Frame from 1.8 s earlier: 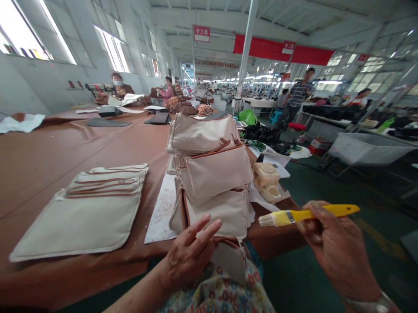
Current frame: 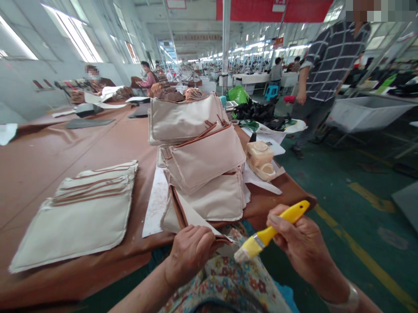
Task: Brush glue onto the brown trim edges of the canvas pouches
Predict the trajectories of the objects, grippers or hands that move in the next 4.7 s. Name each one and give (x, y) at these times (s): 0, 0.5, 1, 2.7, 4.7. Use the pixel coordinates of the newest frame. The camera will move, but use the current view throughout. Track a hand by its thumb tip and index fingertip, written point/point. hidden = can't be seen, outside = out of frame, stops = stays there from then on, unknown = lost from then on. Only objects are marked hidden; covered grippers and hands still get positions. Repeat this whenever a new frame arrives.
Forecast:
yellow-handled glue brush: (272, 231) (391, 213) (340, 206) (274, 186) (299, 163)
cream canvas pouch with brown trim: (202, 230) (262, 261) hidden (201, 236) (69, 222)
left hand: (219, 244)/(213, 243) (233, 227)/(231, 234) unknown
right hand: (272, 216)/(270, 222) (406, 203)/(416, 229) (348, 196)/(351, 215) (276, 178)/(274, 185) (298, 159)/(297, 164)

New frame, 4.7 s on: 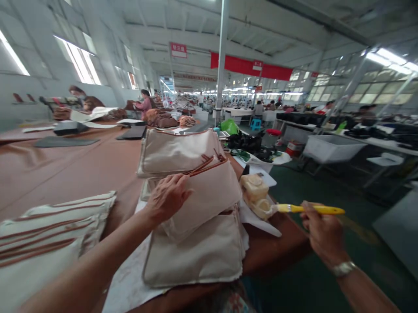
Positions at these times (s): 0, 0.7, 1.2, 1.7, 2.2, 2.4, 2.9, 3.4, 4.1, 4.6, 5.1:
yellow-handled glue brush: (307, 209) (284, 202) (291, 214) (319, 229) (317, 225) (301, 217) (269, 215) (291, 223) (284, 255) (334, 258) (387, 261)
cream canvas pouch with brown trim: (201, 196) (210, 214) (194, 252) (186, 257) (184, 252) (187, 249) (203, 273) (203, 275) (211, 280) outside (208, 287)
left hand: (191, 191)/(190, 179) (211, 191)/(206, 194) (212, 217)/(205, 217) (189, 227)/(191, 225) (209, 203)/(203, 202) (211, 206)/(208, 208) (232, 242)/(228, 241) (234, 256)/(230, 260) (241, 273)/(233, 275) outside/(335, 286) (181, 228)/(185, 230)
right hand: (306, 205)/(303, 208) (280, 203)/(278, 203) (289, 214)/(288, 212) (317, 227)/(312, 225) (319, 219)/(319, 227) (306, 212)/(306, 220) (272, 208)/(269, 214) (292, 216)/(286, 221) (282, 241)/(280, 247) unknown

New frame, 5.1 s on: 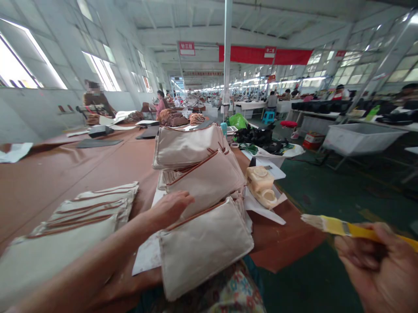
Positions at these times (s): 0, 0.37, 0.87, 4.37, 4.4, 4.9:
yellow-handled glue brush: (359, 231) (302, 217) hidden (298, 195) (294, 192) (287, 184)
cream canvas pouch with brown trim: (204, 246) (209, 248) (213, 251) (111, 205) stops
cream canvas pouch with brown trim: (204, 183) (204, 183) (204, 183) (207, 185) (206, 186) (202, 199)
left hand: (186, 206)/(190, 208) (224, 207)/(218, 206) (232, 221)/(232, 222) (204, 167)/(200, 164) (205, 166)/(200, 164) (214, 170)/(211, 171)
right hand: (357, 223)/(368, 239) (306, 209)/(306, 218) unknown

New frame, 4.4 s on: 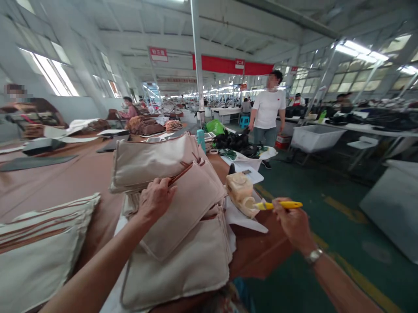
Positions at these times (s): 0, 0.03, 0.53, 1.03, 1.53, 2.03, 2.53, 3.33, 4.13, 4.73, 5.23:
yellow-handled glue brush: (277, 205) (273, 202) (265, 193) (266, 205) (285, 208) (273, 233) (261, 233) (314, 267) (299, 275) (299, 273) (297, 255)
cream canvas pouch with brown trim: (180, 209) (178, 209) (168, 236) (200, 235) (199, 238) (196, 310) outside outside outside outside outside
left hand: (175, 186)/(171, 183) (176, 186)/(171, 183) (184, 193)/(182, 192) (189, 227)/(191, 227) (208, 222)/(204, 232) (207, 260)/(207, 264) (211, 285)/(201, 276) outside outside (201, 307)/(197, 303) (209, 267)/(204, 259)
right hand: (275, 201)/(273, 203) (271, 199)/(269, 201) (261, 193)/(260, 196) (266, 202)/(264, 205) (296, 203)/(291, 209) (276, 220)/(275, 231) (267, 225)/(263, 229) (310, 253)/(309, 262) (293, 263)/(296, 268) (292, 257)/(294, 263) (295, 243)/(296, 248)

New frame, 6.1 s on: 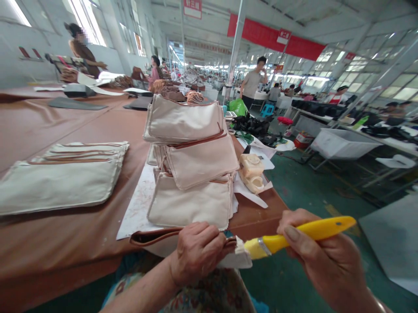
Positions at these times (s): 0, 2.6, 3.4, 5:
yellow-handled glue brush: (294, 237) (251, 189) (271, 194) hidden
cream canvas pouch with brown trim: (189, 245) hidden (193, 230) (56, 194)
right hand: (286, 226)/(282, 234) (255, 181)/(254, 194) (272, 188)/(268, 195) unknown

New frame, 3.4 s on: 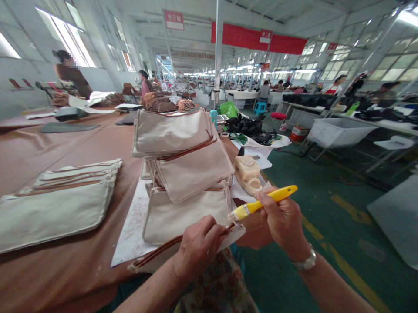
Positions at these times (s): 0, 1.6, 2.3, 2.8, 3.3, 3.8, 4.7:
yellow-handled glue brush: (263, 202) hidden (264, 178) (270, 192) (295, 188) (278, 198) hidden
cream canvas pouch with brown trim: (189, 248) (34, 229) stops
cream canvas pouch with brown trim: (195, 170) (193, 171) (195, 172) (186, 184) (187, 187) (197, 231) (191, 250)
left hand: (224, 233)/(225, 233) (176, 166)/(176, 159) (201, 152)/(199, 149) (188, 161)/(189, 160) (207, 158)/(204, 162) (212, 207)/(213, 209) (218, 242)/(215, 246)

